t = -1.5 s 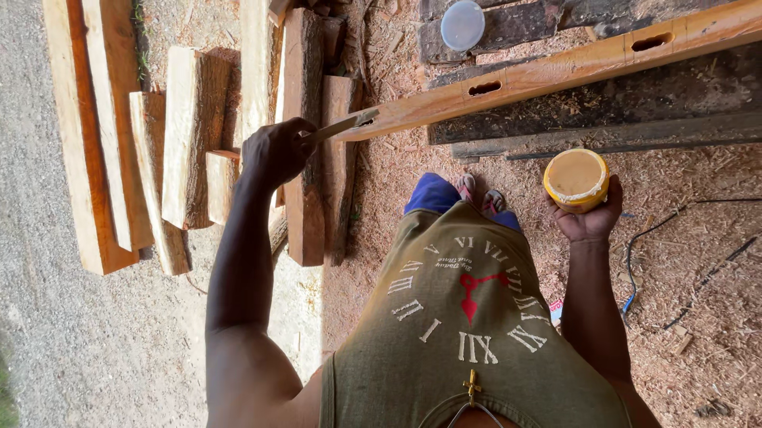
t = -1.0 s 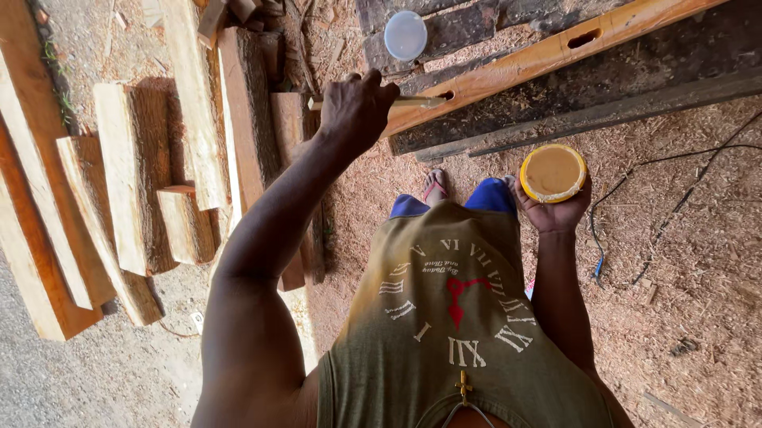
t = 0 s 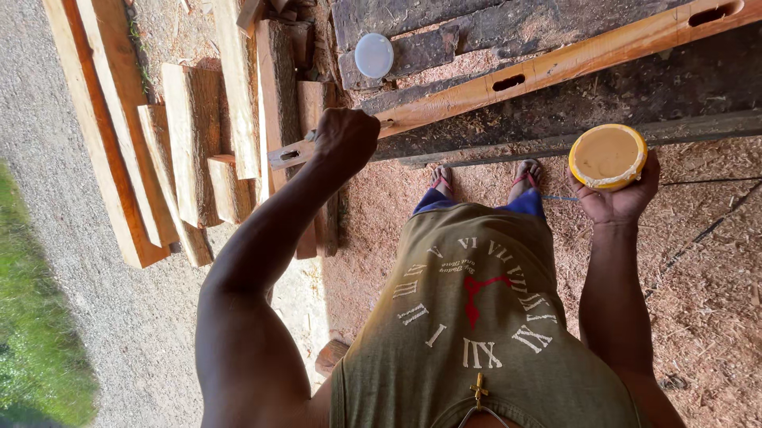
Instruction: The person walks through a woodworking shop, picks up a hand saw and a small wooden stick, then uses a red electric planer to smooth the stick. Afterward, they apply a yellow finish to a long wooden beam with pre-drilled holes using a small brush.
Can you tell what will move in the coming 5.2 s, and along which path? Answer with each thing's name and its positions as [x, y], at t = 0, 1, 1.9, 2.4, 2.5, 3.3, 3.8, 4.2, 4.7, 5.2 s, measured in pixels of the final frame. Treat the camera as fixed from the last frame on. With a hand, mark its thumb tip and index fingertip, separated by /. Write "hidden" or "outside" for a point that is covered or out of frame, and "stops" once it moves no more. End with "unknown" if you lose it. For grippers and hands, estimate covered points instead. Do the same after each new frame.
yellow plastic jar: [608, 157] [631, 145] [644, 131] [632, 132] [633, 136] [627, 170] [615, 163] [632, 144] [648, 125] [645, 138]
thin wooden applicator stick: [312, 136] [342, 143] [384, 163] [366, 152] [360, 148] [390, 123] [387, 123] [384, 123] [360, 134] [427, 142]
left hand: [363, 137]/[360, 144] [313, 164]/[319, 155] [389, 191]/[383, 184] [354, 177]/[355, 176] [344, 170]/[344, 173] [370, 132]/[369, 142] [385, 122]/[385, 131] [357, 132]/[361, 141] [344, 134]/[347, 138] [361, 135]/[363, 141]
right hand: [659, 150]/[619, 128] [687, 138]/[641, 119] [699, 111]/[649, 101] [689, 115]/[640, 100] [685, 120]/[638, 104] [675, 166]/[628, 144] [663, 151]/[619, 129] [692, 129]/[646, 111] [708, 106]/[658, 100] [706, 121]/[656, 107]

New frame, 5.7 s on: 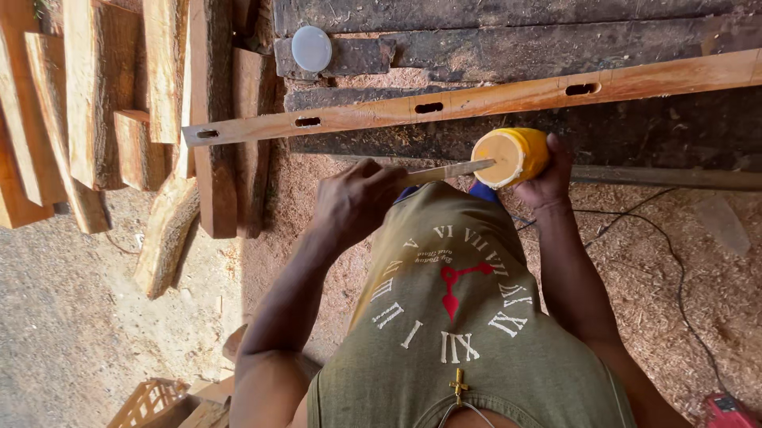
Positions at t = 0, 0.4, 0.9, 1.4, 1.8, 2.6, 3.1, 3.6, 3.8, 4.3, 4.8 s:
yellow plastic jar: [510, 157] [512, 156] [523, 145] [534, 153] [557, 176] [578, 182] [582, 180] [580, 170] [580, 176] [582, 191] [588, 198]
thin wooden applicator stick: [436, 174] [467, 172] [468, 171] [389, 124] [377, 88] [382, 91] [386, 95] [367, 102] [381, 100] hidden hidden
left hand: [391, 186]/[395, 174] [458, 177]/[459, 166] [439, 196]/[438, 184] [366, 149]/[373, 139] [351, 92]/[375, 87] [354, 88]/[370, 89] [358, 95]/[369, 97] [349, 111]/[341, 119] [366, 108]/[356, 115] [393, 89]/[384, 93] [385, 99]/[378, 100]
right hand: [557, 127]/[520, 120] [556, 122]/[521, 113] [571, 121]/[530, 108] [581, 138]/[545, 122] [603, 172]/[572, 146] [624, 184]/[595, 157] [629, 182]/[600, 156] [627, 173]/[597, 148] [625, 178]/[597, 154] [627, 195]/[600, 169] [632, 207]/[606, 177]

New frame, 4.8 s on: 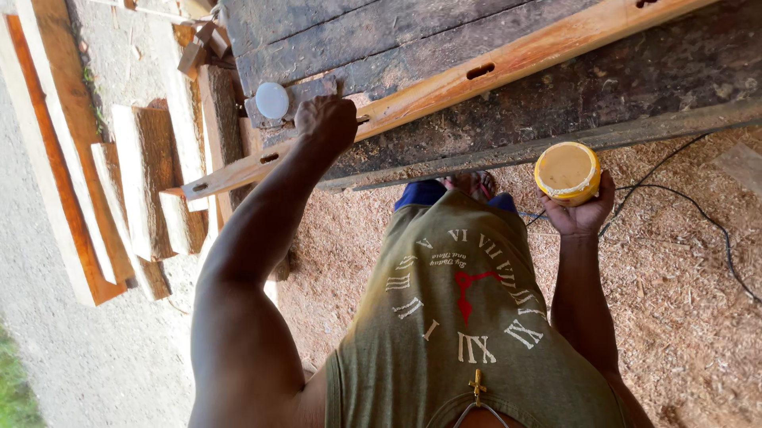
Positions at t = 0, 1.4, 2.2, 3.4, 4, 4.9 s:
yellow plastic jar: [568, 174] [568, 118] [588, 95] [645, 113] [660, 103] [665, 100]
thin wooden applicator stick: hidden [525, 127] [502, 144] [387, 77] [394, 102] [443, 90]
left hand: [346, 125]/[341, 128] [510, 142]/[509, 135] [480, 179]/[471, 160] [442, 70]/[445, 78] [443, 91]/[449, 94] [411, 96]/[415, 105]
right hand: [613, 172]/[581, 149] [617, 70]/[579, 71] [640, 45]/[584, 56] [708, 83]/[653, 78] [726, 71]/[667, 67] [735, 66]/[676, 61]

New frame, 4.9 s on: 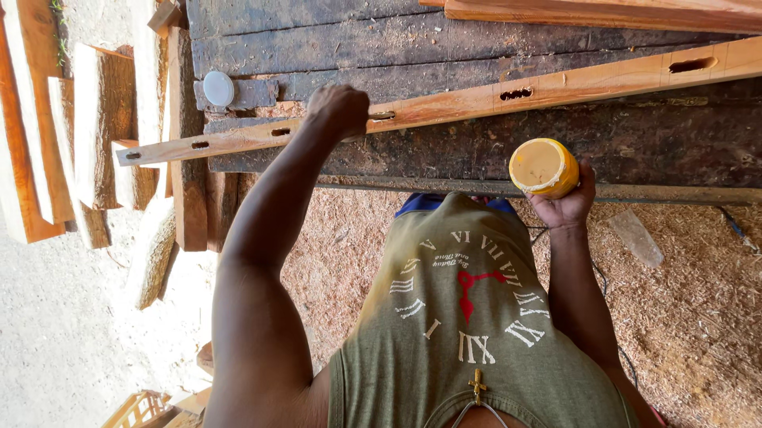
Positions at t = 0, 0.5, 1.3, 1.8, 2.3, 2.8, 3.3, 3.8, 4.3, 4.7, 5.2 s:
yellow plastic jar: [544, 169] [543, 177] [550, 171] [557, 182] [552, 172] [532, 177] [547, 184] [568, 138] [599, 150] [635, 176] [663, 182]
thin wooden applicator stick: [374, 117] [351, 101] [333, 103] [367, 120] [405, 140] [450, 163] [493, 185] [491, 150] [440, 114] [458, 103] [436, 112]
left hand: [345, 116]/[348, 124] [385, 106]/[387, 114] [375, 106]/[377, 112] [365, 115]/[368, 120] [359, 108]/[362, 112] [434, 165]/[446, 154] [483, 183]/[488, 181] [464, 169]/[462, 149] [415, 124]/[422, 118] [448, 104]/[453, 104] [425, 116]/[430, 115]
right hand: [592, 155]/[558, 139] [591, 165]/[557, 147] [598, 162]/[566, 144] [605, 172]/[570, 154] [599, 165]/[568, 146] [585, 162]/[549, 143] [603, 165]/[573, 146] [624, 115]/[574, 104] [655, 125]/[607, 118] [692, 165]/[650, 146] [727, 172]/[680, 151]

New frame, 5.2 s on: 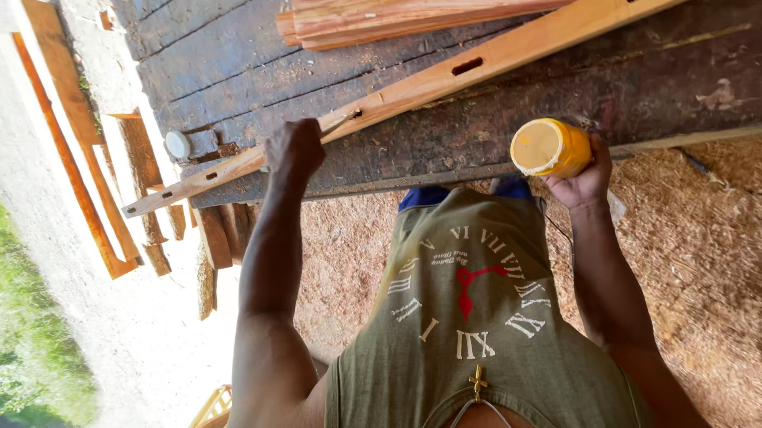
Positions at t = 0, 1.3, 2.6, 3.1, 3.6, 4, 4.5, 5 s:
yellow plastic jar: [550, 147] [528, 143] [537, 151] [549, 156] [542, 155] [549, 160] [559, 137] [596, 134]
thin wooden applicator stick: [332, 127] [331, 119] [329, 123] [299, 127] [315, 127] [341, 134] [415, 129] [519, 159]
left hand: [321, 134]/[329, 130] [315, 121]/[325, 118] [340, 121]/[339, 128] [346, 118]/[347, 123] [362, 117]/[365, 120] [326, 137]/[329, 139] [387, 149]/[395, 139] [545, 155]/[541, 143]
right hand: [600, 128]/[561, 114] [574, 119]/[541, 110] [586, 136]/[553, 120] [599, 144]/[566, 124] [596, 147]/[565, 123] [600, 151]/[568, 129] [612, 100]/[577, 93] [642, 82]/[606, 82]

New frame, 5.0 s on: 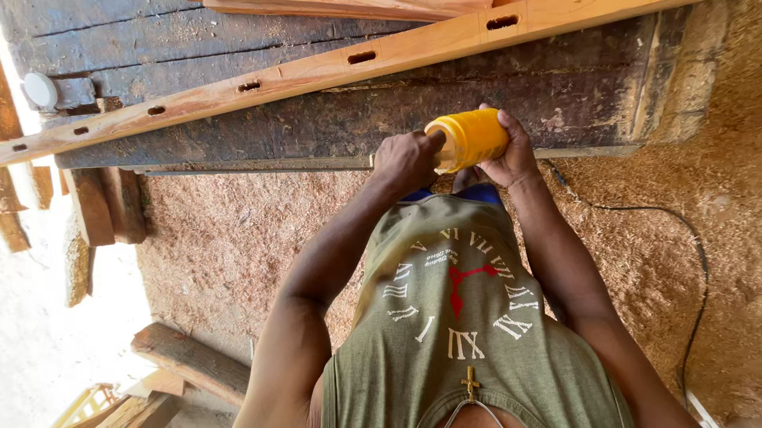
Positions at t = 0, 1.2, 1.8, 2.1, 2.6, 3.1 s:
yellow plastic jar: [468, 139] [490, 124] [532, 130] [550, 112] [550, 109] [553, 94]
thin wooden applicator stick: [411, 153] [319, 69] [339, 69] [319, 76] [307, 78] [306, 88]
left hand: [432, 153]/[429, 142] [302, 65]/[311, 66] [324, 72]/[327, 74] [307, 80]/[310, 70] [299, 75]/[301, 81] [286, 103]/[286, 105]
right hand: [501, 100]/[478, 96] [532, 105]/[495, 93] [577, 118]/[541, 103] [599, 97]/[559, 83] [598, 89]/[555, 81] [603, 70]/[563, 63]

